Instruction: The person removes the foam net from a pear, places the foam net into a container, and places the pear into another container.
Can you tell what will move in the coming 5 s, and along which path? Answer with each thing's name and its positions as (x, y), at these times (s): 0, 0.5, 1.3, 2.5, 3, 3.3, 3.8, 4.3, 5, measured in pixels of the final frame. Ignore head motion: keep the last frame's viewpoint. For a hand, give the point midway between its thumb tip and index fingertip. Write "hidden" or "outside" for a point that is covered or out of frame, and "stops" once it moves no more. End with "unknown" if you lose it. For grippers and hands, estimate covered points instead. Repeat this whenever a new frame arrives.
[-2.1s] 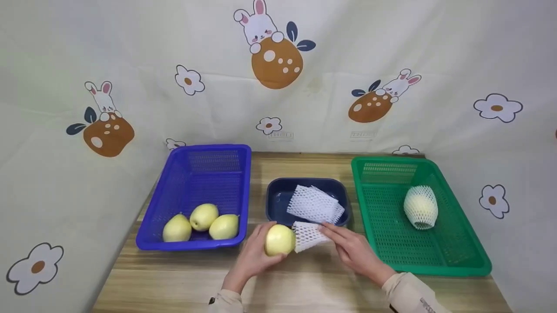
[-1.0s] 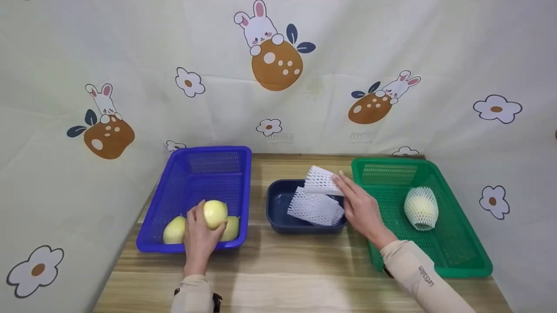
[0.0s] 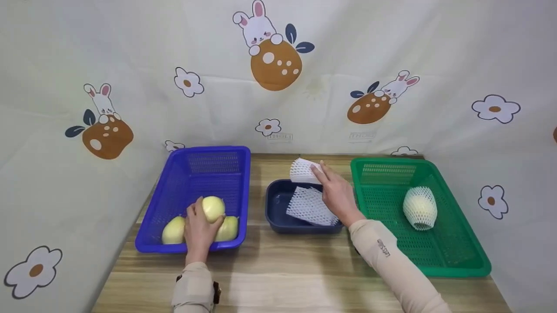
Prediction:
yellow pear: (211, 210) (213, 207) (217, 204) (228, 205) stops
white foam net: (307, 171) (303, 188) (308, 196) (310, 197) stops
left hand: (209, 209) (211, 206) (214, 204) (228, 205) (229, 206) (228, 200) (236, 209) unknown
right hand: (317, 176) (308, 197) (304, 208) (305, 214) (306, 214) (307, 211) (311, 195) (348, 164) (401, 180)

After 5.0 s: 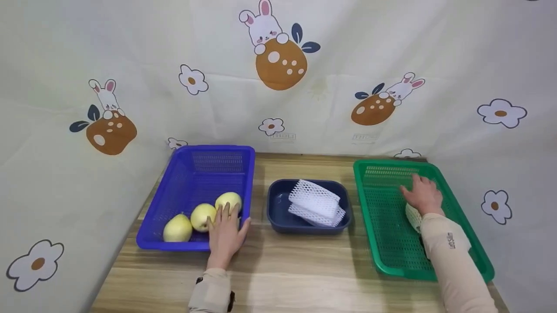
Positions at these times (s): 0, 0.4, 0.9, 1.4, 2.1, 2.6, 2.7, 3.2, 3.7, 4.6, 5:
yellow pear: (419, 213) (419, 213) (418, 210) (417, 211) (414, 209) (408, 196) (405, 190) (376, 178) (339, 197) (308, 241) (306, 248)
white foam net: (417, 215) (417, 215) (418, 210) (416, 211) (413, 209) (407, 198) (404, 192) (376, 179) (338, 197) (306, 239) (304, 247)
right hand: (404, 183) (407, 193) (409, 202) (410, 209) (408, 211) (401, 193) (399, 188) (372, 176) (335, 198) (303, 244) (302, 252)

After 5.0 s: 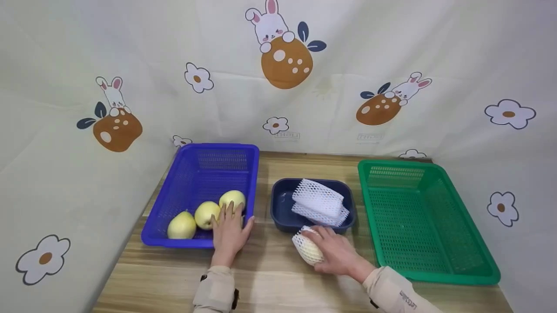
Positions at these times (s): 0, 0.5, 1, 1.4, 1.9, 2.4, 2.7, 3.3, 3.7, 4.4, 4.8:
left hand: (244, 213) (244, 213) (244, 212) (261, 218) (295, 250) (300, 255) stops
right hand: (305, 251) (305, 250) (303, 256) (305, 254) (306, 255) (311, 261) (311, 260) (315, 261) (311, 261) (322, 260) (312, 265)

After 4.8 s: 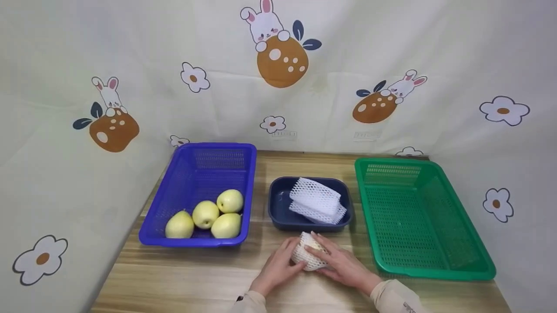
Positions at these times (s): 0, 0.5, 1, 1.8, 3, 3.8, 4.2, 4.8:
yellow pear: (309, 253) (311, 253) (311, 254) (307, 252) (306, 253) (302, 254) (293, 249) (286, 243)
left hand: (301, 252) (298, 246) (294, 247) (298, 252) (300, 254) (297, 255) (291, 250) (284, 244)
right hand: (309, 262) (319, 258) (312, 260) (315, 257) (316, 257) (317, 257) (319, 254) (320, 246)

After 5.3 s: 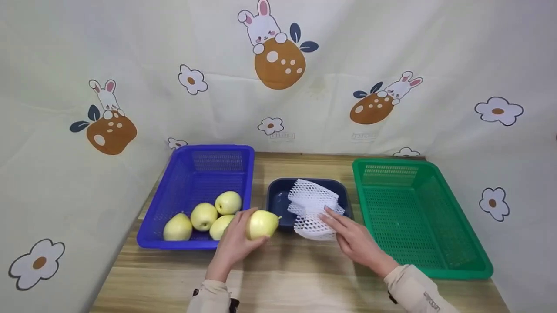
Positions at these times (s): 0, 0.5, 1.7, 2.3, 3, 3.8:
yellow pear: (228, 203) (228, 203) (228, 203) (228, 203) (232, 194) (233, 187)
yellow pear: (262, 224) (234, 210) (215, 207) (219, 203) (224, 200) (228, 201)
white foam net: (315, 223) (327, 194) (313, 170) (307, 173) (302, 181) (305, 191)
left hand: (260, 225) (231, 210) (213, 208) (216, 203) (222, 200) (227, 200)
right hand: (325, 225) (334, 198) (320, 175) (314, 178) (307, 188) (306, 203)

